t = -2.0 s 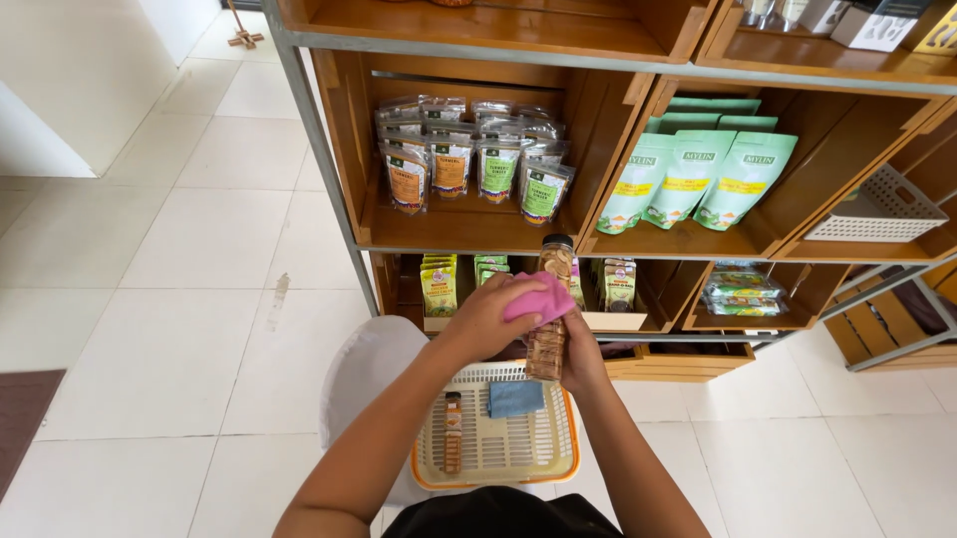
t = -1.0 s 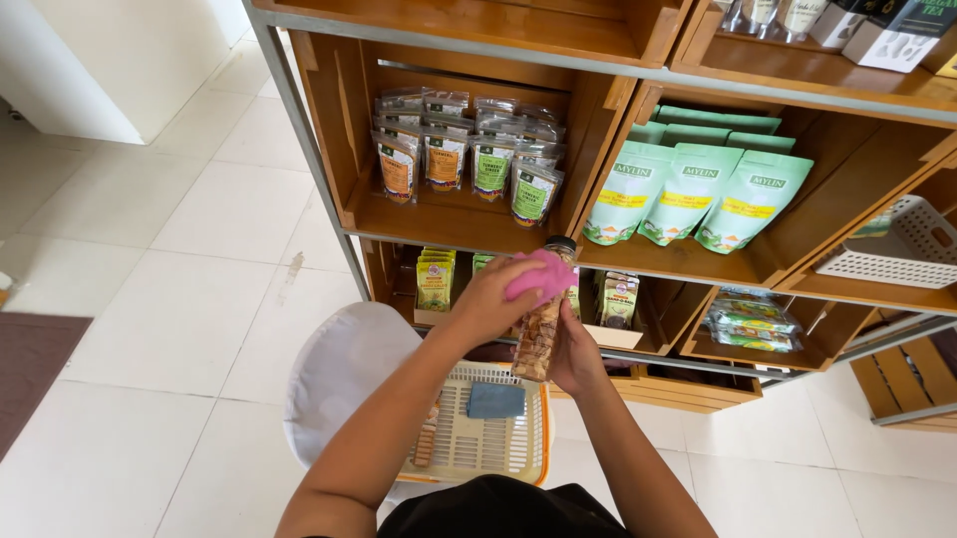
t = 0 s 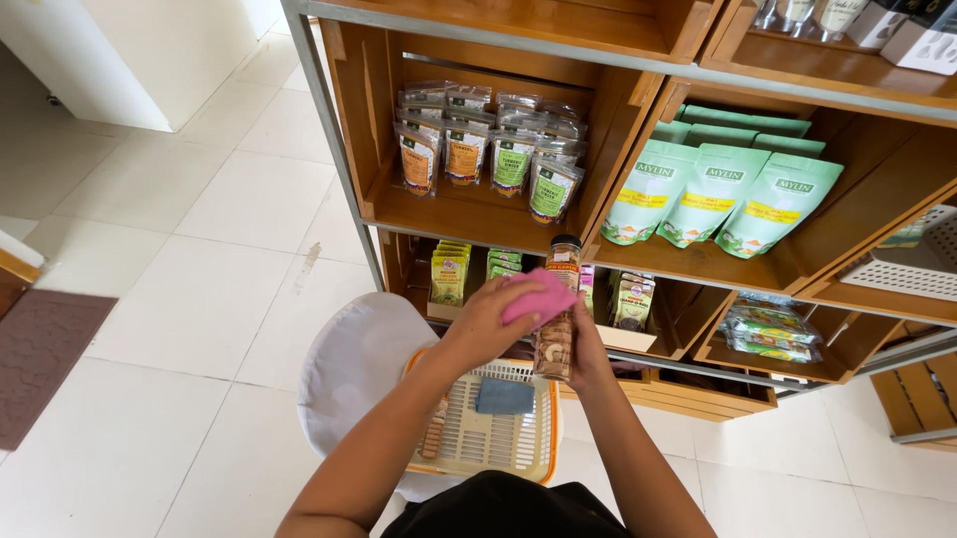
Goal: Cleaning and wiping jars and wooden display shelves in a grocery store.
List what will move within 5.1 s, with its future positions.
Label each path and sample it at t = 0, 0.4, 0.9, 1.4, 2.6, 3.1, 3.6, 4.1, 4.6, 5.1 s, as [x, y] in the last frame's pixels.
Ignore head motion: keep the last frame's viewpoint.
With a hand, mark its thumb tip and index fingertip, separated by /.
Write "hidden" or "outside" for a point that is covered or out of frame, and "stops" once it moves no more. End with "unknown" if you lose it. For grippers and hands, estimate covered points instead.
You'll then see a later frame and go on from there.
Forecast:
pink cloth: [540, 297] [545, 249] [540, 247] [549, 254] [634, 247] [601, 303] [595, 184] outside outside outside
tall black-lidded jar of nuts: [558, 309] [554, 322] [556, 330] [562, 306] [657, 310] [700, 242] [761, 26] outside outside outside
left hand: [536, 323]/[542, 285] [537, 269]/[546, 239] [541, 245]/[564, 236] [554, 261]/[559, 230] [637, 259]/[631, 227] [611, 301]/[602, 273] [603, 158]/[601, 134] outside outside outside
right hand: [584, 293]/[546, 299] [563, 317]/[553, 298] [548, 343]/[557, 305] [583, 302]/[559, 284] [678, 291]/[638, 290] [714, 235]/[674, 215] [737, 78]/[787, 1] outside outside outside

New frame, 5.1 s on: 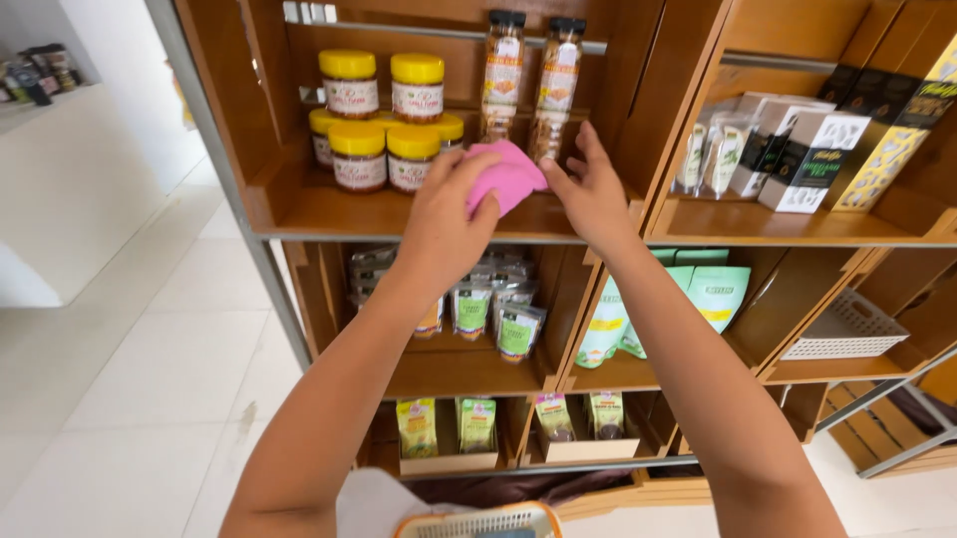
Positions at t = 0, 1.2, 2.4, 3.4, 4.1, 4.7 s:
pink cloth: [502, 176] outside outside outside outside outside
tall black-lidded jar of brown granules: outside outside outside outside outside [587, 535]
left hand: [492, 198]/[492, 154] outside outside outside outside/[522, 516] outside
right hand: [542, 168]/[585, 132] outside outside outside outside outside

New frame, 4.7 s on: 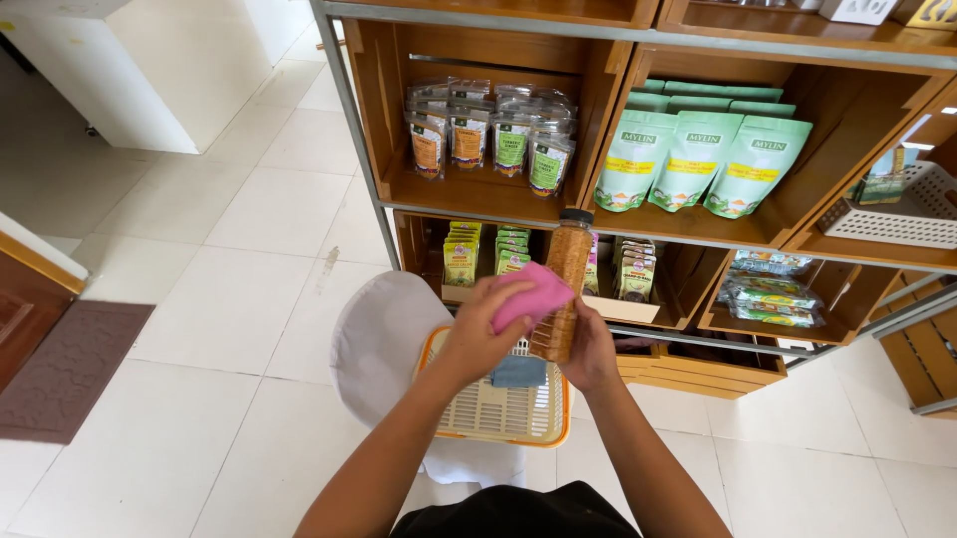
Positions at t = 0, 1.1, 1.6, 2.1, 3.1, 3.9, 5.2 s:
pink cloth: [531, 296] [535, 248] [554, 279] [597, 365] [612, 235] [552, 252] [504, 44]
tall black-lidded jar of brown granules: [562, 287] [550, 301] [557, 297] [601, 291] [656, 318] [593, 181] [534, 134]
left hand: [527, 323]/[530, 283] [533, 272]/[532, 234] [547, 297]/[554, 261] [584, 393]/[602, 356] [609, 252]/[609, 220] [547, 269]/[559, 238] [504, 57]/[524, 34]
right hand: [582, 303]/[555, 293] [576, 300]/[551, 292] [575, 303]/[551, 295] [625, 294]/[578, 302] [658, 322]/[619, 313] [607, 205]/[587, 202] [555, 176]/[541, 156]

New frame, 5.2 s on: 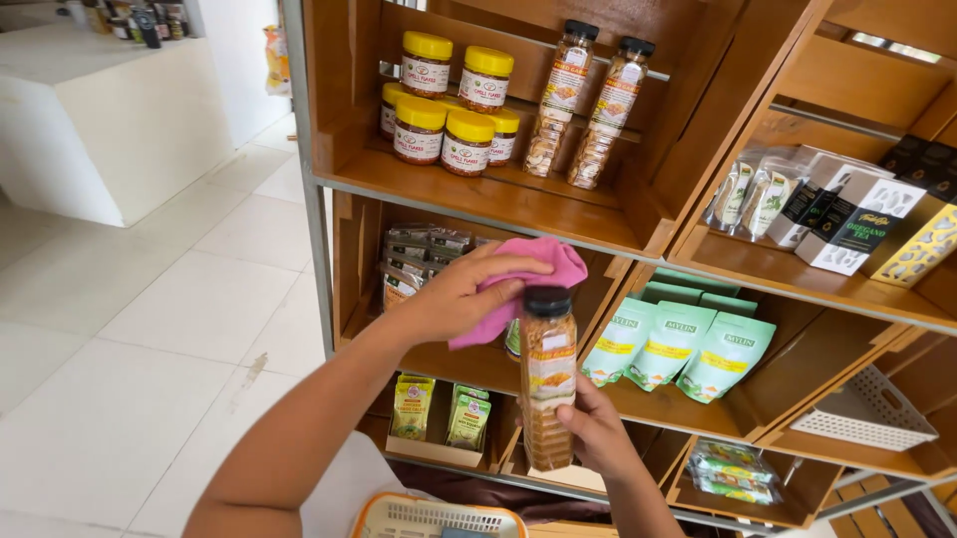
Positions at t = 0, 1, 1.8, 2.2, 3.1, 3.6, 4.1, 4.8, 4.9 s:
pink cloth: [523, 276] [488, 177] [496, 166] [498, 160] [516, 136] [523, 129] [547, 152] hidden hidden
tall black-lidded jar of nuts: [610, 114] [610, 114] [610, 114] [610, 114] [607, 132] [605, 128] [601, 125] [592, 124] [594, 122]
tall black-lidded jar of brown granules: [549, 378] [542, 126] [544, 135] [539, 130] [562, 114] [564, 113] [568, 110] [562, 101] [562, 100]
tall black-lidded jar of nuts: [559, 100] [559, 100] [559, 100] [574, 90] [606, 68] hidden hidden [623, 106] [623, 106]
left hand: [522, 291]/[547, 271] [535, 148]/[516, 119] [536, 169]/[526, 144] [532, 167]/[519, 134] [555, 152]/[532, 126] [558, 149]/[532, 129] [548, 178]/[554, 165] [536, 176]/[541, 160] [537, 178]/[540, 160]
right hand: [561, 407]/[542, 368] [542, 154]/[541, 114] [574, 137]/[560, 121] [547, 137]/[546, 130] [573, 167]/[595, 151] [576, 162]/[601, 149] [571, 161]/[592, 151] [559, 159]/[597, 147] [557, 158]/[596, 145]

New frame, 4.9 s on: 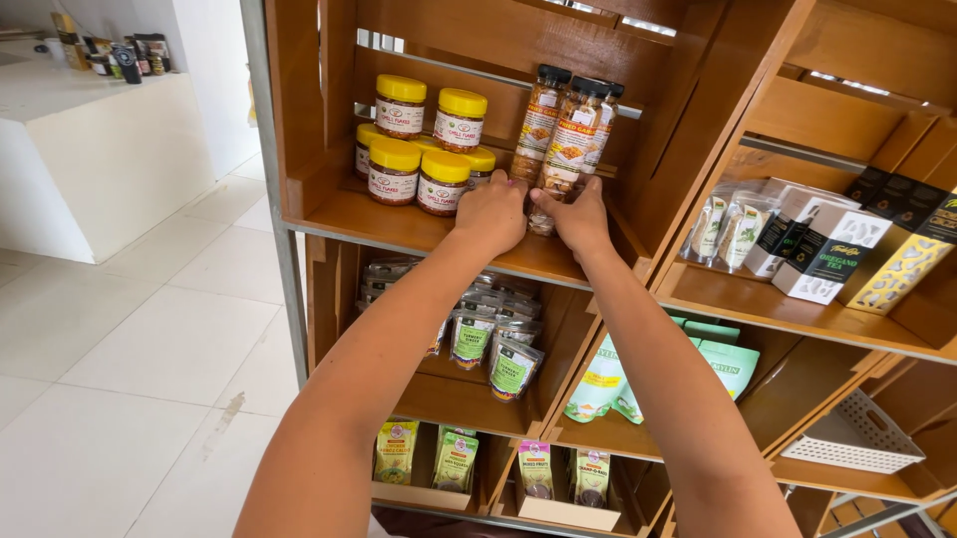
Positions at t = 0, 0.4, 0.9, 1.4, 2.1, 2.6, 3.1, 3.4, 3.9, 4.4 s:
pink cloth: hidden hidden hidden hidden [520, 188] [545, 442] outside outside outside outside
tall black-lidded jar of nuts: [570, 155] [561, 151] [561, 152] [561, 156] [554, 193] [554, 193] [554, 193] [554, 193] [554, 193] hidden
tall black-lidded jar of brown granules: [537, 134] [533, 132] [529, 132] [532, 134] [529, 171] [529, 171] hidden hidden hidden hidden
left hand: [514, 211]/[517, 193] [514, 211]/[515, 188] [517, 217]/[515, 201] [518, 217]/[516, 201] [524, 199]/[527, 176] [547, 463]/[558, 424] outside outside outside outside
right hand: [534, 192]/[573, 178] [529, 193]/[570, 176] [561, 204]/[566, 187] [557, 209]/[564, 190] [558, 227]/[580, 194] [554, 491]/[551, 456] outside outside outside outside

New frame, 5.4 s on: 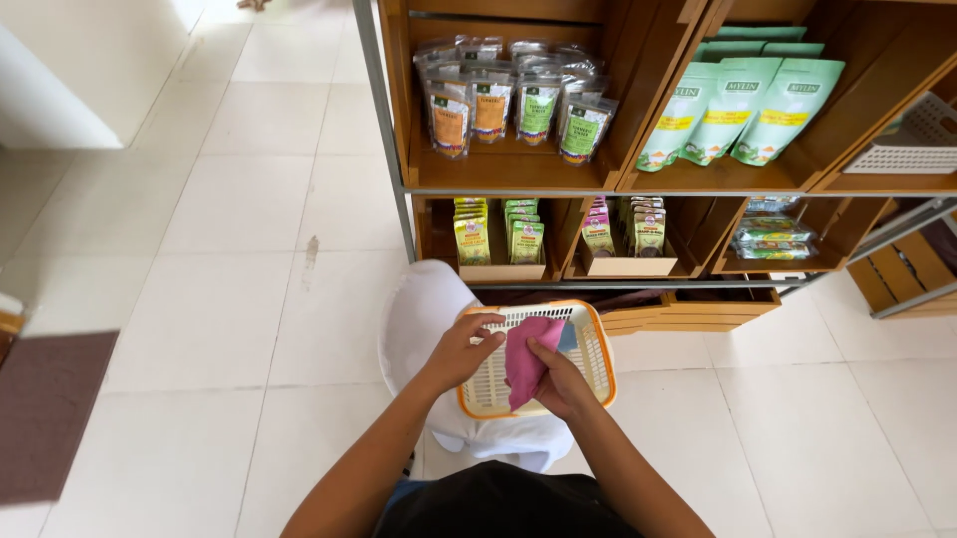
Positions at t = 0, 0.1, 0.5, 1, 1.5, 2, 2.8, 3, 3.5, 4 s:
pink cloth: [529, 357] [515, 353] [445, 330] [416, 303] [431, 231] [442, 196] [434, 229] [440, 256] [479, 334] [510, 344]
clear pouch with orange label: [449, 123] [449, 123] [449, 123] [449, 123] [449, 123] [449, 123] [459, 144] [481, 178] [508, 300] [517, 322]
left hand: [501, 339]/[503, 322] [487, 332]/[490, 316] [424, 311]/[435, 301] [407, 309]/[420, 274] [420, 242]/[415, 206] [448, 204]/[435, 183] [438, 231]/[426, 216] [430, 244]/[437, 239] [469, 314]/[468, 297] [503, 326]/[496, 304]
right hand: [536, 339]/[523, 340] [523, 336]/[514, 332] [456, 316]/[446, 317] [436, 296]/[428, 304] [454, 232]/[448, 238] [479, 147]/[481, 145] [491, 129]/[490, 130] [516, 168]/[517, 169] [539, 288]/[538, 287] [540, 313]/[539, 314]

